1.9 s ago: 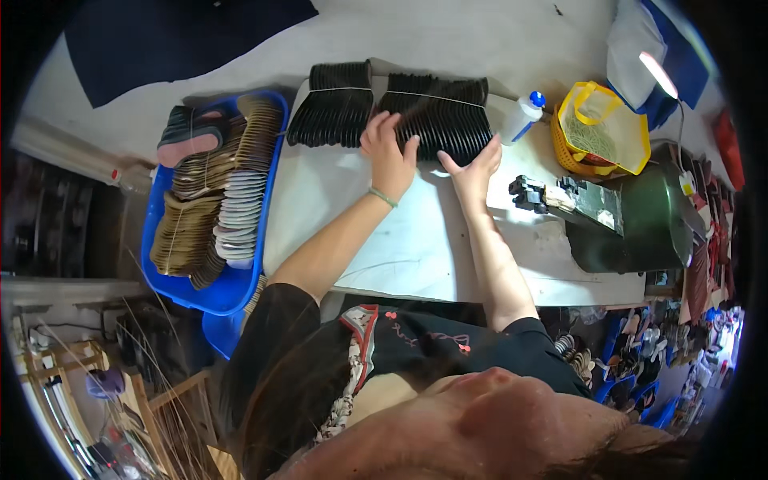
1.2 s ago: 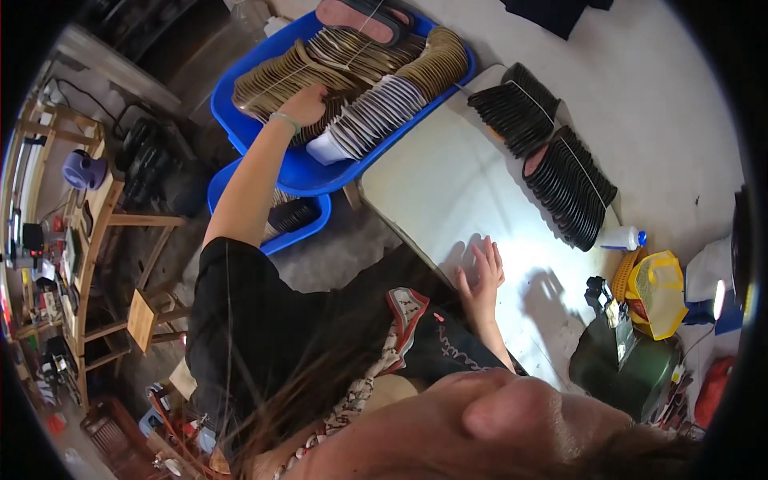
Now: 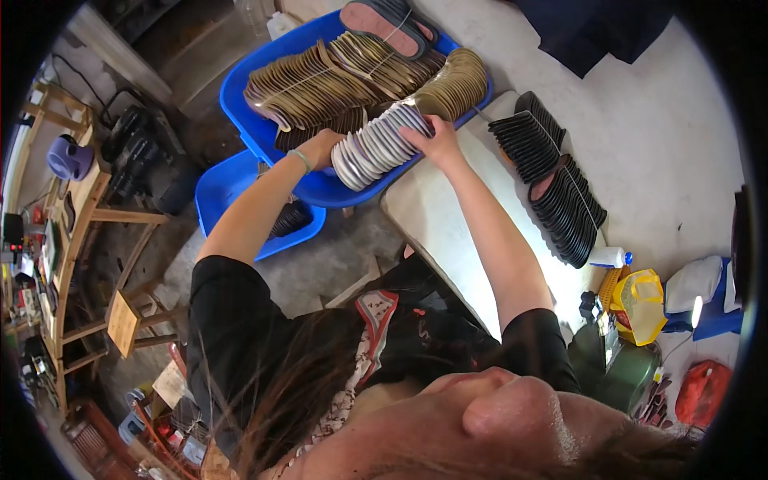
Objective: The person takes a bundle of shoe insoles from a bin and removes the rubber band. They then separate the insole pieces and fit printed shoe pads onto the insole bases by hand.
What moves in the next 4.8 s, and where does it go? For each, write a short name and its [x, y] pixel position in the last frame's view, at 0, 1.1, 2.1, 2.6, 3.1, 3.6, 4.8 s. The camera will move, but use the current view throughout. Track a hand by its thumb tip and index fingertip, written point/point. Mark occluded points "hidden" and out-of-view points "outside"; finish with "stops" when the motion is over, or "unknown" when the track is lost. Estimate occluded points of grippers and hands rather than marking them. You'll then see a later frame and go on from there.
stack of white insoles: [380, 145] [484, 220] [485, 219] [477, 215] [491, 222] [491, 230] [492, 228]
thin rubber band: [382, 139] [491, 217] [463, 236] [438, 251] [420, 266] hidden hidden
left hand: [348, 156]/[350, 150] [465, 187]/[480, 201] [457, 193]/[443, 205] [464, 205]/[444, 193] [482, 212]/[457, 201] [473, 194]/[457, 188] [445, 209]/[470, 194]
right hand: [400, 135]/[425, 116] [509, 237]/[548, 219] [481, 248]/[489, 262] [431, 274]/[441, 274] [412, 294]/[417, 296] [486, 317]/[479, 319] [505, 264]/[528, 251]

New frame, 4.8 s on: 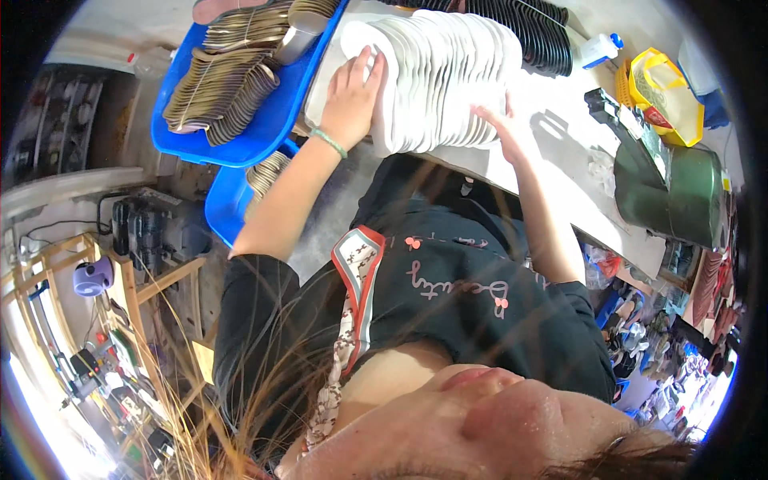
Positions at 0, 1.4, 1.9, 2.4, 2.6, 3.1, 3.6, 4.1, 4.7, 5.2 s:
stack of white insoles: [438, 82] [474, 155] [461, 158] [468, 162] [475, 127] [508, 94] [518, 100] [503, 118] [477, 98] [387, 56]
left hand: [366, 93]/[379, 64] [422, 178]/[416, 82] [409, 156]/[404, 99] [408, 199]/[417, 128] [421, 177]/[421, 100] [468, 64]/[506, 54] [543, 130]/[546, 126] [521, 153]/[537, 141] [428, 123]/[410, 92] [317, 58]/[308, 57]
right hand: [472, 109]/[500, 84] [480, 140]/[508, 89] [488, 137]/[511, 102] [490, 142]/[508, 113] [488, 140]/[510, 113] [456, 128]/[487, 114] [481, 155]/[451, 154] [513, 164]/[535, 122] [486, 138]/[498, 134] [427, 118]/[434, 87]

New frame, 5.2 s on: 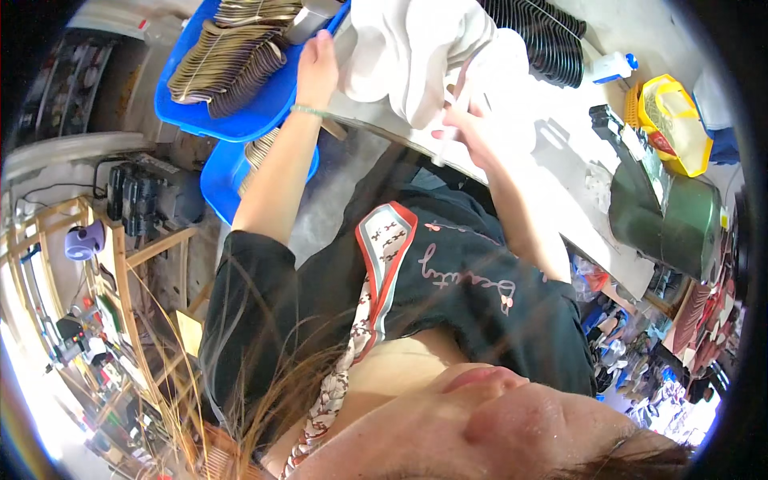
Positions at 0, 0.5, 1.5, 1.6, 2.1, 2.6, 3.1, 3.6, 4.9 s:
stack of white insoles: [414, 50] [420, 55] [415, 53] [420, 49] [438, 53] stops
white insole with pink printed pad: [486, 74] [509, 105] [511, 108] [519, 123] [524, 147] [562, 145] [560, 141] [568, 187] [566, 170]
left hand: [346, 42]/[337, 40] [394, 58]/[401, 40] [415, 48]/[362, 24] [407, 42]/[359, 19] [522, 134]/[503, 71] [570, 170]/[568, 139] [559, 177]/[553, 164] [583, 190]/[597, 158] [564, 189]/[574, 177]
right hand: [444, 115]/[454, 87] [478, 131]/[488, 124] [491, 123]/[494, 113] [503, 132]/[507, 119] [536, 167]/[539, 141] [550, 213]/[545, 195] [538, 220]/[546, 191] [576, 203]/[568, 179] [583, 173]/[574, 171]

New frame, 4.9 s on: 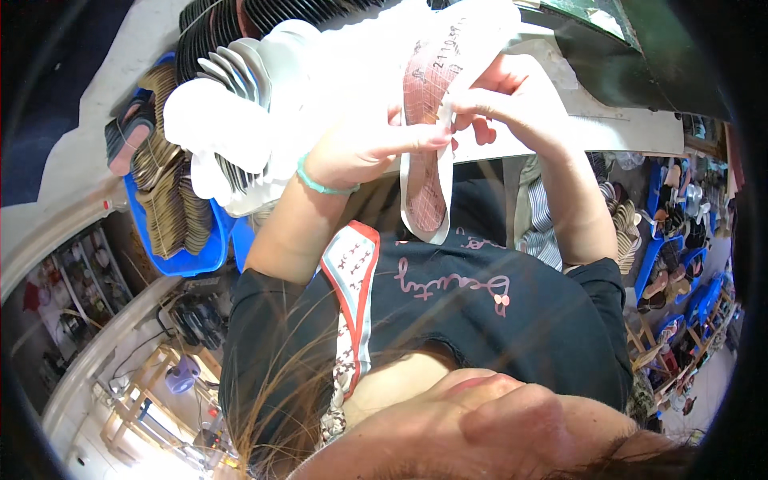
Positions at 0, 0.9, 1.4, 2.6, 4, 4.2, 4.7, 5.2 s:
white insole with pink printed pad: [434, 114] [395, 70] [426, 22] [453, 30] [413, 11] [396, 15] [371, 55] [377, 98]
left hand: [443, 145]/[456, 108] [422, 75]/[397, 39] outside outside [442, 15]/[453, 9] [437, 16]/[447, 15] [416, 38]/[403, 39] [431, 45]/[407, 56]
right hand: [458, 98]/[452, 99] [430, 97]/[430, 84] [475, 80]/[468, 79] [506, 59]/[473, 38] [458, 35]/[409, 18] [464, 34]/[399, 26] [466, 44]/[413, 52] [454, 46]/[425, 63]

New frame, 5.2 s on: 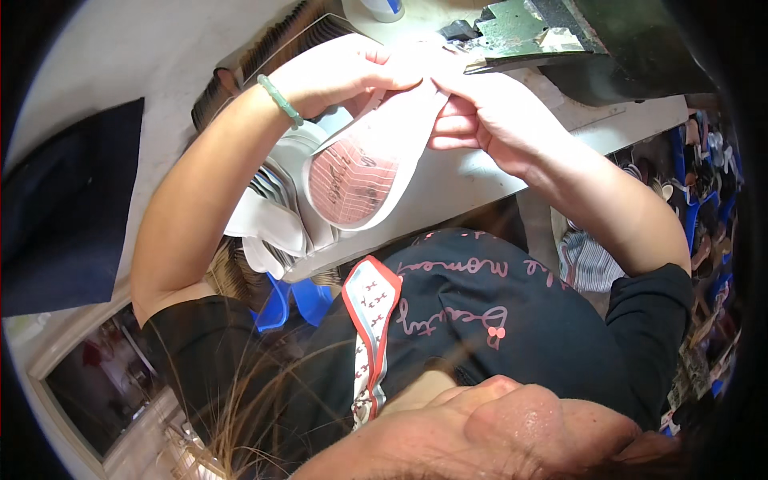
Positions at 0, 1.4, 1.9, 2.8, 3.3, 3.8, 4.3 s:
white insole with pink printed pad: [386, 138] [415, 92] [417, 94] [378, 76] [386, 120] [425, 125] [424, 114]
left hand: [416, 80]/[400, 95] [397, 27]/[386, 5] [417, 70]/[435, 41] [384, 58]/[371, 62] [386, 86]/[380, 90] [402, 85]/[404, 107] [392, 79]/[385, 119]
right hand: [434, 76]/[418, 95] [443, 127]/[435, 121] [446, 118]/[433, 119] [423, 84]/[387, 88] [432, 72]/[423, 101] [460, 145]/[449, 151] [486, 139]/[473, 149]

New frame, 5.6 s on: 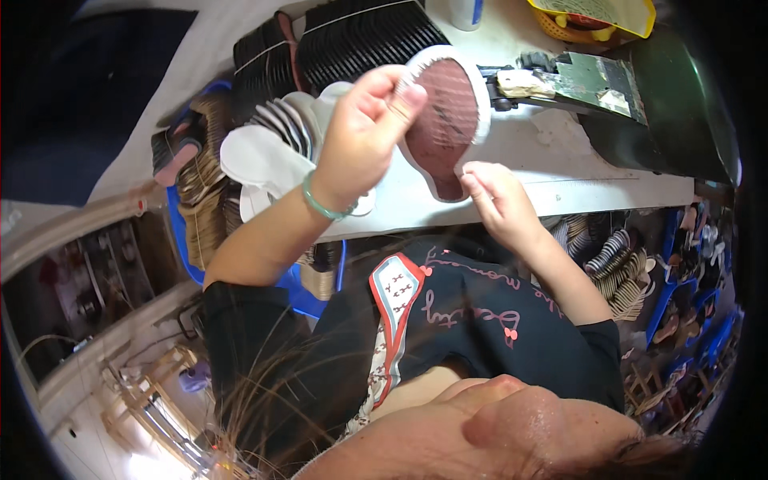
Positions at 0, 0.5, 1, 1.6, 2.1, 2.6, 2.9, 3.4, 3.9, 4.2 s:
white insole with pink printed pad: [444, 120] [478, 148] [473, 156] [468, 155] [466, 153] [466, 164] [466, 153] [461, 188] [467, 167] [466, 164]
left hand: [414, 89]/[426, 82] [459, 160]/[459, 142] [475, 167]/[466, 157] [470, 167]/[460, 154] [467, 164]/[461, 148] [465, 181]/[462, 169] [471, 169]/[469, 153] [470, 184]/[474, 150] [460, 175]/[460, 155] [457, 173]/[456, 155]
right hand: [467, 177]/[462, 174] [502, 154]/[515, 125] [506, 152]/[520, 151] [513, 148]/[512, 125] [503, 138]/[510, 132] [519, 156]/[514, 140] [514, 137]/[507, 125] [525, 125]/[515, 122] [524, 167]/[503, 154] [520, 189]/[509, 163]

